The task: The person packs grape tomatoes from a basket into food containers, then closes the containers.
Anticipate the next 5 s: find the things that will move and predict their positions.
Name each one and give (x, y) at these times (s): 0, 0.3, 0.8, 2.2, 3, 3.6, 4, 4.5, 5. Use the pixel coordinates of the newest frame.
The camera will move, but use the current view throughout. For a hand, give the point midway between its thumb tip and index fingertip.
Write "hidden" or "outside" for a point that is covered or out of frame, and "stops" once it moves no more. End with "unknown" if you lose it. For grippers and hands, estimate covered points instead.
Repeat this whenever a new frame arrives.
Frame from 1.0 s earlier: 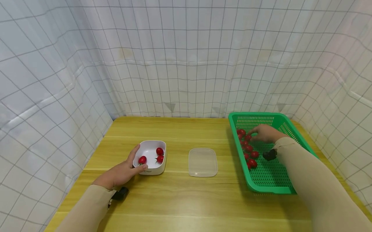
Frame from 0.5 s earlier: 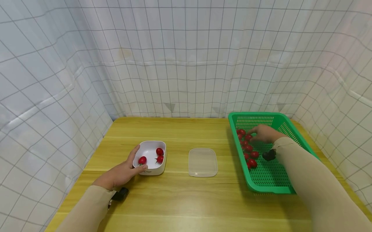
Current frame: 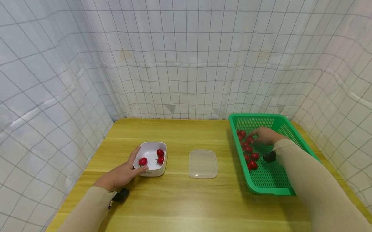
red grape tomato: (249, 139) (250, 140) (250, 139) (250, 139) (252, 137) (250, 125) (239, 118) (212, 119) (180, 130)
right hand: (243, 141) (243, 141) (244, 141) (244, 140) (245, 137) (243, 126) (233, 119) (206, 120) (174, 131)

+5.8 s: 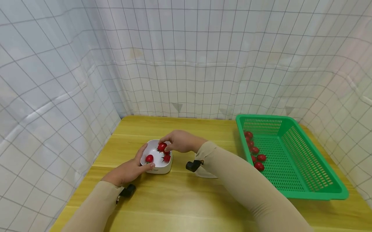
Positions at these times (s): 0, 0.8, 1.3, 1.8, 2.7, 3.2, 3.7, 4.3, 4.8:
red grape tomato: (162, 147) (159, 149) (161, 165) stops
right hand: (156, 148) (153, 150) (150, 152) (153, 135) (244, 127) (246, 135) (244, 136) (246, 139) (246, 139)

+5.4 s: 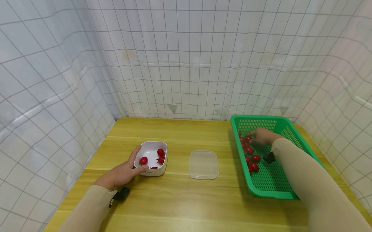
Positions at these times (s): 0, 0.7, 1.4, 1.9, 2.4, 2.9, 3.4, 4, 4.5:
red grape tomato: (248, 138) (248, 138) (249, 137) (249, 138) (252, 126) (236, 117) (203, 122) (167, 138) (156, 148)
right hand: (241, 140) (241, 140) (241, 140) (242, 140) (245, 127) (229, 118) (196, 124) (160, 141) (149, 150)

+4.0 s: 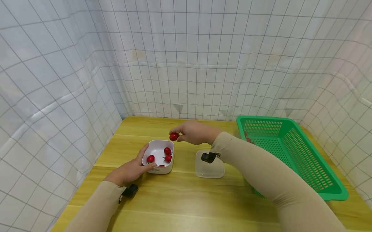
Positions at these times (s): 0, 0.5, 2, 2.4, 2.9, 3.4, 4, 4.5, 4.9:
red grape tomato: (174, 137) (162, 146) (156, 163) stops
right hand: (167, 139) (157, 148) (154, 147) (177, 123) (238, 120) (249, 143) (255, 158) stops

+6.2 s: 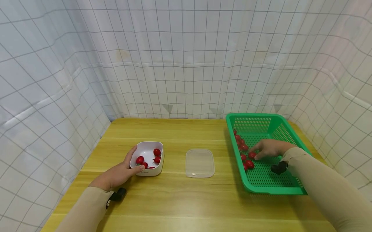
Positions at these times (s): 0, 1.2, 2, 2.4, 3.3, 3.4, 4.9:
red grape tomato: (252, 155) (252, 156) (255, 143) (246, 127) (186, 128) (179, 131) (151, 152)
right hand: (245, 156) (246, 157) (247, 145) (238, 129) (179, 130) (172, 134) (144, 152)

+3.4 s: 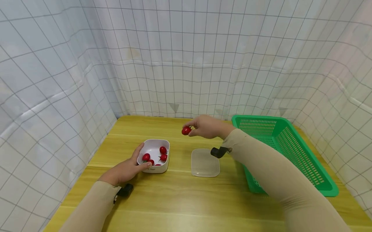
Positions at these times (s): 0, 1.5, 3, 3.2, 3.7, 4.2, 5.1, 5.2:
red grape tomato: (186, 130) (157, 149) (157, 162) stops
right hand: (179, 133) (151, 150) (233, 123) (233, 129) (234, 133) (236, 134) (237, 138) (237, 137)

